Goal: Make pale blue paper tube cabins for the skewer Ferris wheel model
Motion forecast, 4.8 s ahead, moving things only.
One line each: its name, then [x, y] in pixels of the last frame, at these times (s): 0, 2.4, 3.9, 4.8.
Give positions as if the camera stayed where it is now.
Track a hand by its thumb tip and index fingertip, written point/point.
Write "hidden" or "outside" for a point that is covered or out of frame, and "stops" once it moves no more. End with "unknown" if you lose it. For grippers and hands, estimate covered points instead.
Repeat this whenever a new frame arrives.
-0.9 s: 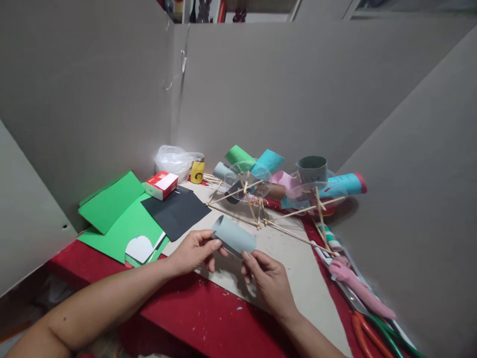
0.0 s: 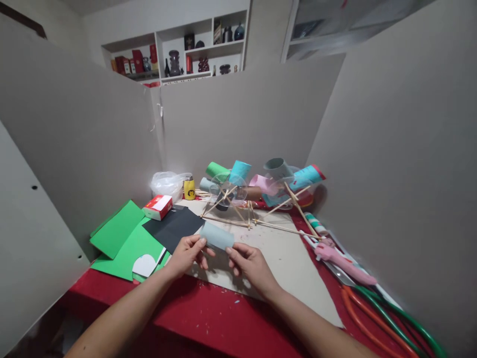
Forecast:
pale blue paper tube: [217, 236] [228, 229] [226, 234] [224, 239]
left hand: [208, 238]/[211, 251] [191, 237]/[196, 229] [217, 236]/[220, 240] [212, 235]/[215, 237]
right hand: [225, 248]/[228, 258] [242, 239]/[240, 244] [236, 243]/[239, 253] [244, 236]/[240, 227]

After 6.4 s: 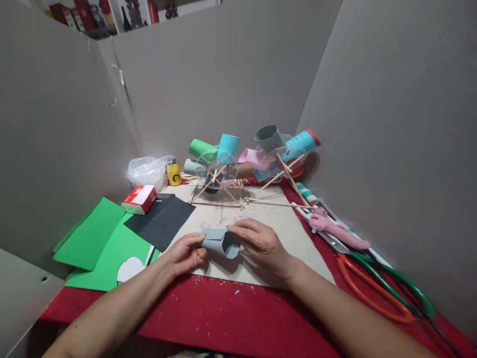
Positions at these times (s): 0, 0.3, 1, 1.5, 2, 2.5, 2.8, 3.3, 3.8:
pale blue paper tube: [220, 242] [213, 230] [217, 239] [211, 230] [202, 224] [207, 230] [204, 229] [209, 236] [236, 232]
left hand: [207, 236]/[209, 236] [199, 230]/[202, 229] [205, 235]/[207, 237] [201, 230]/[201, 231] [197, 226]/[202, 229] [207, 239]/[205, 247] [201, 230]/[202, 238] [207, 234]/[207, 236] [235, 223]/[229, 229]
right hand: [237, 235]/[225, 231] [232, 228]/[244, 245] [233, 235]/[242, 248] [244, 220]/[242, 234] [231, 222]/[238, 235] [232, 223]/[238, 235] [230, 225]/[240, 237] [237, 232]/[233, 244] [246, 237]/[250, 249]

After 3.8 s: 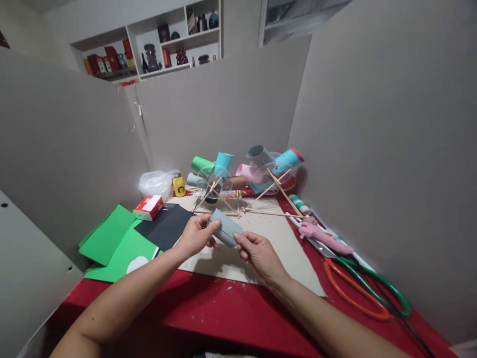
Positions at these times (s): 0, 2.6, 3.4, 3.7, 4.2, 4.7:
pale blue paper tube: [227, 230] [244, 209] [234, 233] [237, 233] [240, 226] [235, 227]
right hand: [234, 233]/[239, 246] [251, 231]/[260, 239] [251, 229]/[257, 240] [251, 228]/[257, 238] [258, 222]/[262, 232] [248, 230]/[254, 243]

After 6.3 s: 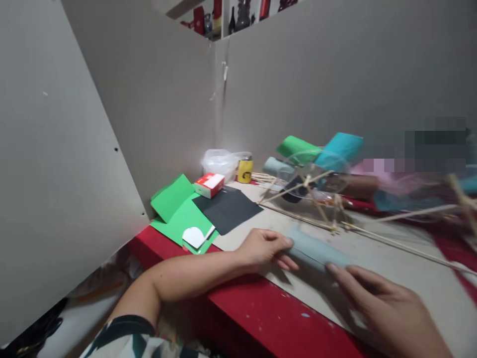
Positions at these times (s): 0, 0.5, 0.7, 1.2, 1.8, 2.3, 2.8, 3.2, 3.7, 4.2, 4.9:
pale blue paper tube: [317, 255] [302, 246] [303, 248] [296, 235] [307, 240] [305, 235] [317, 239] [312, 238] [314, 238] [316, 238] [312, 240]
left hand: [298, 239]/[289, 247] [299, 243]/[297, 248] [301, 245]/[296, 251] [290, 232]/[287, 236] [301, 240]/[294, 246] [294, 234]/[290, 237] [301, 239]/[294, 239] [307, 243]/[297, 240] [308, 242]/[299, 242] [310, 242]/[299, 243] [314, 250]/[304, 248]
right hand: [321, 263]/[338, 287] [318, 260]/[337, 288] [314, 258]/[333, 287] [353, 248]/[325, 256] [331, 257]/[322, 266] [341, 255]/[321, 256] [349, 260]/[332, 247] [342, 257]/[327, 251] [340, 256]/[331, 259] [340, 258]/[332, 260] [333, 258]/[323, 261]

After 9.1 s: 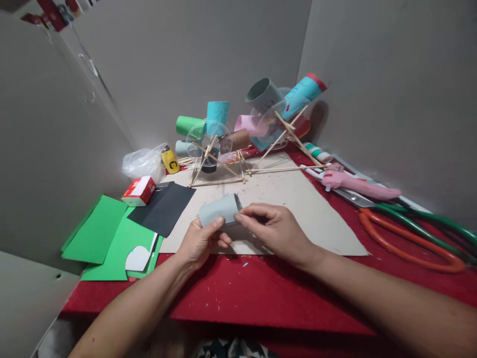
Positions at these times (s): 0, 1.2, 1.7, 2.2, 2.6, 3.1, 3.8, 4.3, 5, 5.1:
pale blue paper tube: [221, 212] [222, 243] [224, 239] [230, 237] [235, 261] [234, 259] [231, 256] [232, 254] stops
left hand: [228, 218]/[227, 219] [234, 249]/[239, 237] [230, 247]/[233, 248] [235, 248]/[235, 250] [230, 257]/[230, 257] [234, 255]/[230, 256] [238, 253]/[239, 255] [240, 254]/[241, 256] [238, 250]/[238, 253] [238, 250]/[239, 254]
right hand: [236, 216]/[239, 227] [235, 241]/[243, 254] [232, 241]/[233, 248] [259, 203]/[254, 200] [246, 237]/[239, 232] [241, 250]/[234, 242] [239, 247]/[235, 247] [240, 245]/[240, 253] [240, 240]/[238, 247] [240, 240]/[239, 249]

